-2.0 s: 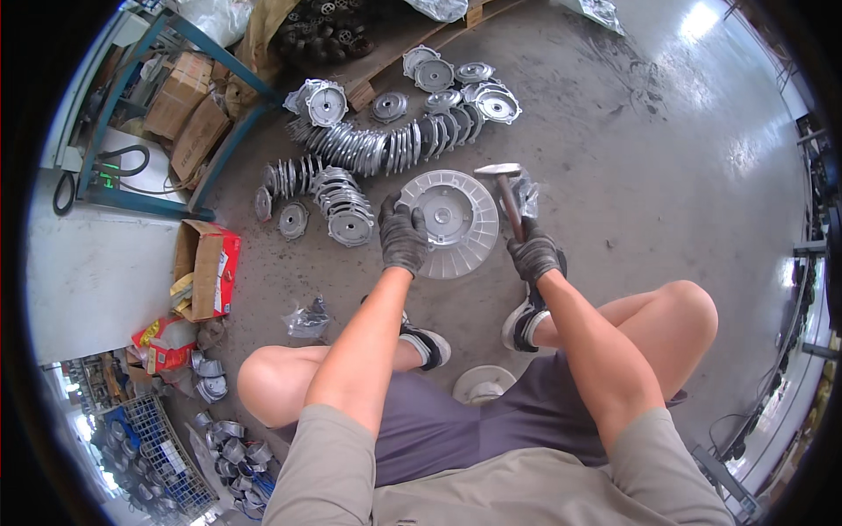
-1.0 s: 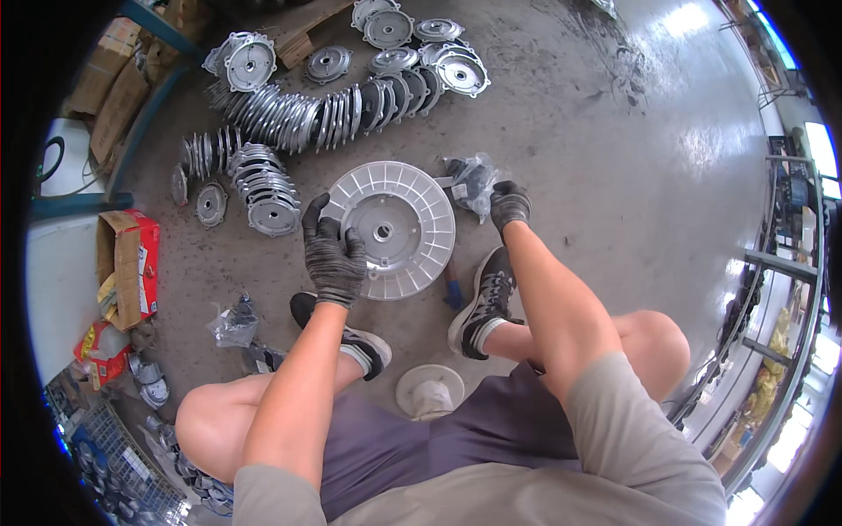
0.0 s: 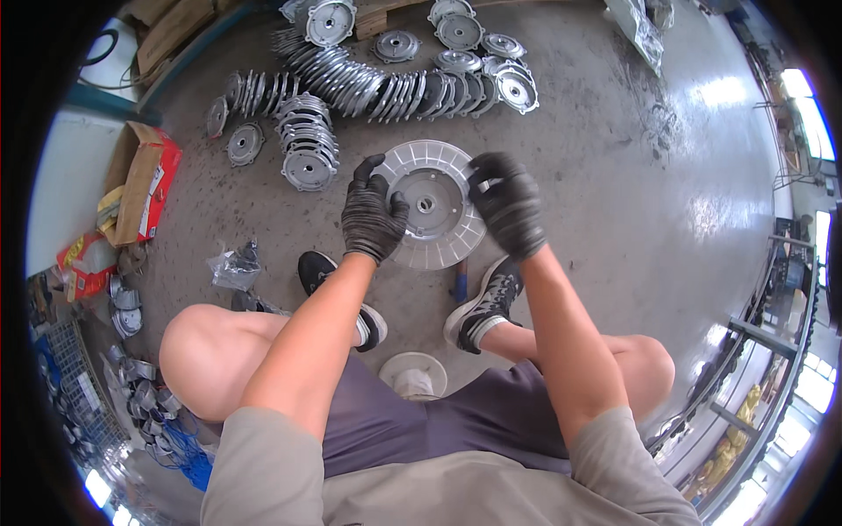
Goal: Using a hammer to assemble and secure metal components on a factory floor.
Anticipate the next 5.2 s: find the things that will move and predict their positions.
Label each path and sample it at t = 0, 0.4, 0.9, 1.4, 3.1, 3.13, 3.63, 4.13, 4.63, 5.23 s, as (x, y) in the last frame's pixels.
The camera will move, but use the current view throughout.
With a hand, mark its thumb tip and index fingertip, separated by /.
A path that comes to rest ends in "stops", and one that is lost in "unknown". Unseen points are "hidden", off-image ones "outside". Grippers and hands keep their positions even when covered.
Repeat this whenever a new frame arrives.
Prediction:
hammer with blue grip: (462, 272) (462, 272) (462, 272) (462, 272) (478, 255) (476, 256) (475, 258) (478, 248) (483, 251) (485, 253)
round aluminium cover plate: (426, 205) (418, 203) (429, 200) (433, 202) (432, 199) (434, 198) (440, 199) (441, 194) (443, 198) (448, 201)
small black rubber seal: (479, 185) (459, 192) (437, 200) (436, 201) (444, 197) stops
left hand: (396, 198)/(386, 188) (397, 199)/(389, 184) (405, 195)/(394, 184) (407, 196)/(393, 187) (409, 192)/(394, 183) (409, 192)/(394, 183) (414, 192)/(400, 183) (416, 192)/(403, 183) (417, 190)/(403, 185) (425, 193)/(410, 184)
right hand: (480, 183)/(479, 170) (438, 212)/(429, 203) (437, 199)/(438, 187) (434, 219)/(439, 192) (470, 267)/(483, 260) (471, 266)/(484, 260) (468, 265)/(484, 258) (472, 262)/(487, 254) stops

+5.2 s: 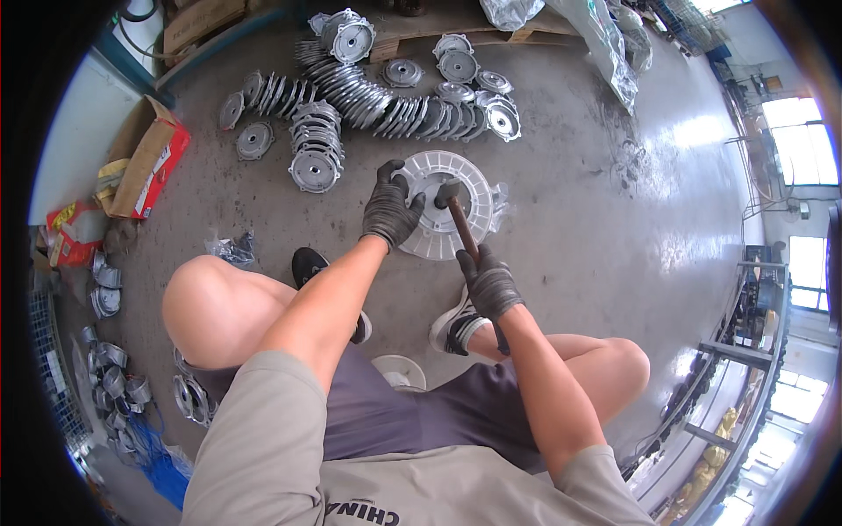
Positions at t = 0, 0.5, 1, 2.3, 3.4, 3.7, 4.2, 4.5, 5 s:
hammer with blue grip: (470, 246) (472, 243) (470, 242) (504, 235) (456, 244) (459, 231) stops
round aluminium cover plate: (438, 203) (440, 200) (441, 202) (395, 195) (81, 337) (266, 429) (243, 455) (233, 441) (233, 441)
small black rubber seal: (439, 203) (439, 203) (439, 203) (388, 193) (81, 336) (267, 428) (244, 455) (234, 442) hidden
left hand: (419, 194)/(407, 185) (418, 199)/(406, 190) (416, 196)/(406, 189) (367, 187)/(366, 147) (82, 359)/(75, 342) (261, 432)/(260, 427) (235, 461)/(239, 452) (246, 434)/(249, 431) (273, 215)/(272, 210)
right hand: (460, 254)/(473, 253) (463, 253)/(476, 256) (461, 249)/(471, 252) (415, 224)/(423, 185) (450, 176)/(453, 164) (449, 194)/(456, 186) (451, 196)/(455, 193) (452, 203)/(457, 199) (448, 232)/(470, 197)

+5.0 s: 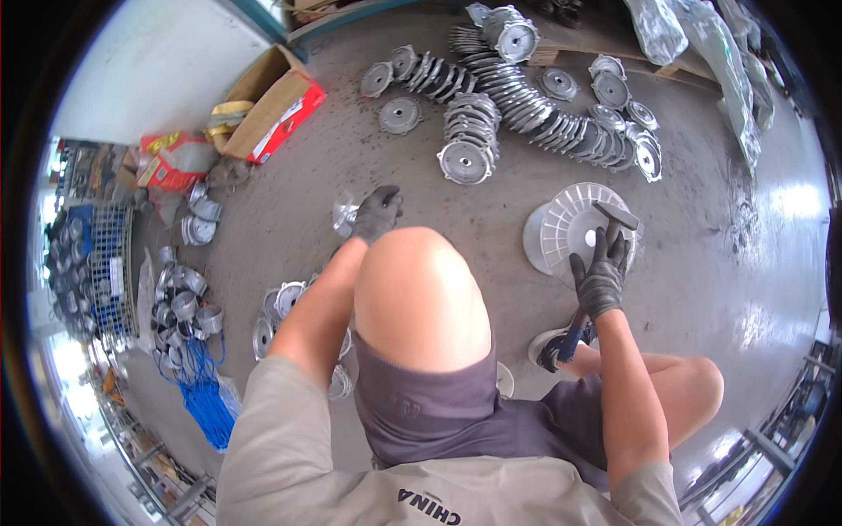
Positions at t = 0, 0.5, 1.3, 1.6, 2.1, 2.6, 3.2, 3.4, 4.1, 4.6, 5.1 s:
hammer with blue grip: (595, 270) (593, 265) (625, 276) (609, 292) (587, 275) (560, 292) (548, 294) stops
round aluminium cover plate: (464, 162) (455, 175) (565, 186) (566, 234) (548, 225) (556, 226) (550, 224) (557, 225) (552, 226) (548, 223) (546, 223)
small black rubber seal: hidden hidden hidden hidden hidden hidden hidden hidden (622, 211) (551, 226) (545, 225)
left hand: (400, 200)/(396, 194) (436, 169)/(428, 159) (523, 149)/(530, 131) (548, 205)/(542, 192) (522, 200)/(509, 179) (529, 206)/(523, 185) (517, 207)/(513, 189) (527, 210)/(524, 190) (528, 205)/(522, 184) (531, 207)/(528, 184) (534, 207)/(531, 184)
right hand: (575, 260)/(602, 231) (564, 267)/(593, 235) (610, 255)/(615, 228) (598, 244)/(618, 234) (577, 225)/(582, 214) (564, 245)/(559, 248) (597, 242)/(600, 241) (605, 237)/(603, 239) (620, 207)/(623, 203) (547, 229)/(549, 219) (546, 222)/(547, 216)

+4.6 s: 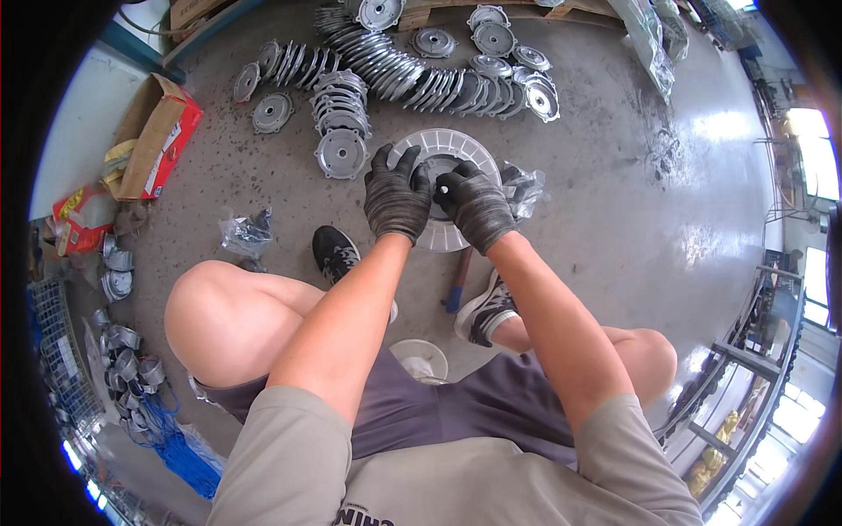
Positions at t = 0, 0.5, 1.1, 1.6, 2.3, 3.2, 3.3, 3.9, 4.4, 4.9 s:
hammer with blue grip: (464, 263) (464, 263) (464, 263) (493, 249) (483, 235) (478, 221) (489, 223) (483, 226) (486, 233) (493, 231)
round aluminium cover plate: (439, 187) (437, 187) (456, 187) (448, 190) (444, 187) (445, 189) (456, 183) (451, 183) (455, 185) (460, 184)
left hand: (420, 173)/(415, 150) (423, 173)/(417, 150) (426, 172)/(423, 148) (415, 173)/(408, 153) (419, 171)/(416, 148) (421, 170)/(416, 148) (425, 170)/(419, 147) (427, 172)/(422, 150) (430, 171)/(425, 146) (448, 206)/(443, 163)
right hand: (444, 193)/(444, 183) (443, 186)/(444, 179) (494, 216)/(499, 212) (462, 236)/(467, 231) (474, 231)/(485, 229) (466, 224)/(481, 221) (469, 221)/(484, 219) (474, 224)/(486, 218) (471, 230)/(486, 227) (474, 222)/(487, 222)

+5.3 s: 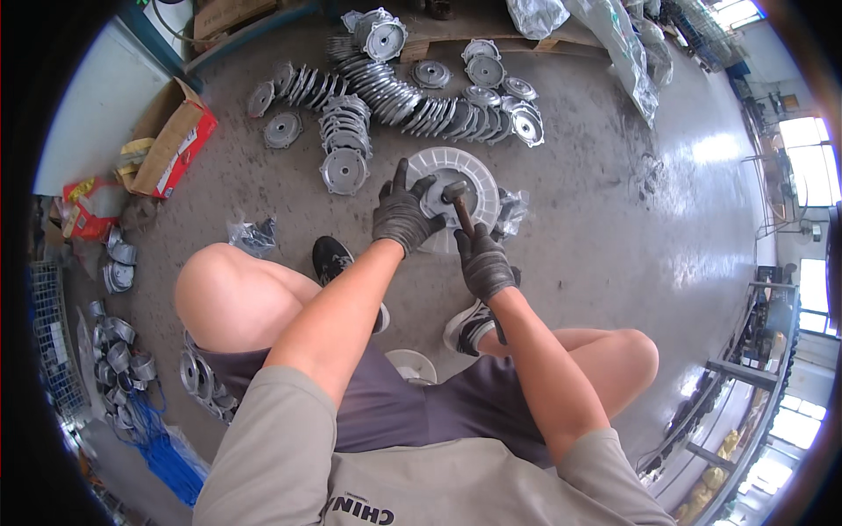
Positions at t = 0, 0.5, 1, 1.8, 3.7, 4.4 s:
round aluminium cover plate: (447, 196) (445, 199) (443, 198) (425, 200) (249, 426) hidden
small black rubber seal: (447, 197) (447, 197) (447, 197) (426, 200) hidden hidden
left hand: (442, 223)/(431, 178) (439, 226)/(427, 182) (430, 216)/(428, 180) (393, 192)/(391, 160) (234, 422)/(242, 422) (288, 150)/(284, 143)
right hand: (457, 229)/(470, 231) (459, 230)/(470, 232) (475, 223)/(485, 218) (440, 201)/(445, 189) (478, 218)/(480, 208) (460, 249)/(472, 215)

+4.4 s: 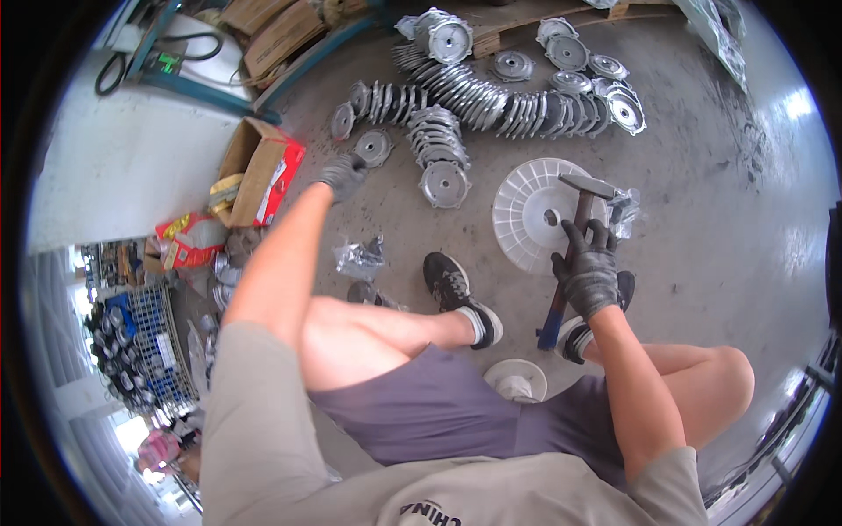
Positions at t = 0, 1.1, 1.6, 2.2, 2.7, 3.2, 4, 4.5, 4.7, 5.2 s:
hammer with blue grip: (575, 250) (593, 248) (586, 257) (564, 259) (556, 265) stops
round aluminium cover plate: (445, 184) (505, 178) (510, 199) (494, 200) (494, 208) (497, 201) (506, 194) (512, 196) stops
small black rubber seal: hidden hidden hidden hidden hidden hidden (581, 174) (514, 197) stops
left hand: (366, 172)/(360, 163) (483, 173)/(479, 159) (489, 198)/(480, 176) (469, 199)/(460, 175) (470, 203)/(458, 179) (473, 201)/(461, 177) (476, 196)/(465, 172) (486, 196)/(476, 176) stops
right hand: (560, 261)/(570, 223) (580, 239)/(586, 191) (573, 237)/(583, 195) (555, 249)/(557, 229) (604, 210)/(608, 210) (612, 209)/(614, 210) (585, 175)/(583, 174) (516, 187)/(518, 185) (517, 192)/(521, 191) (531, 199)/(528, 183)

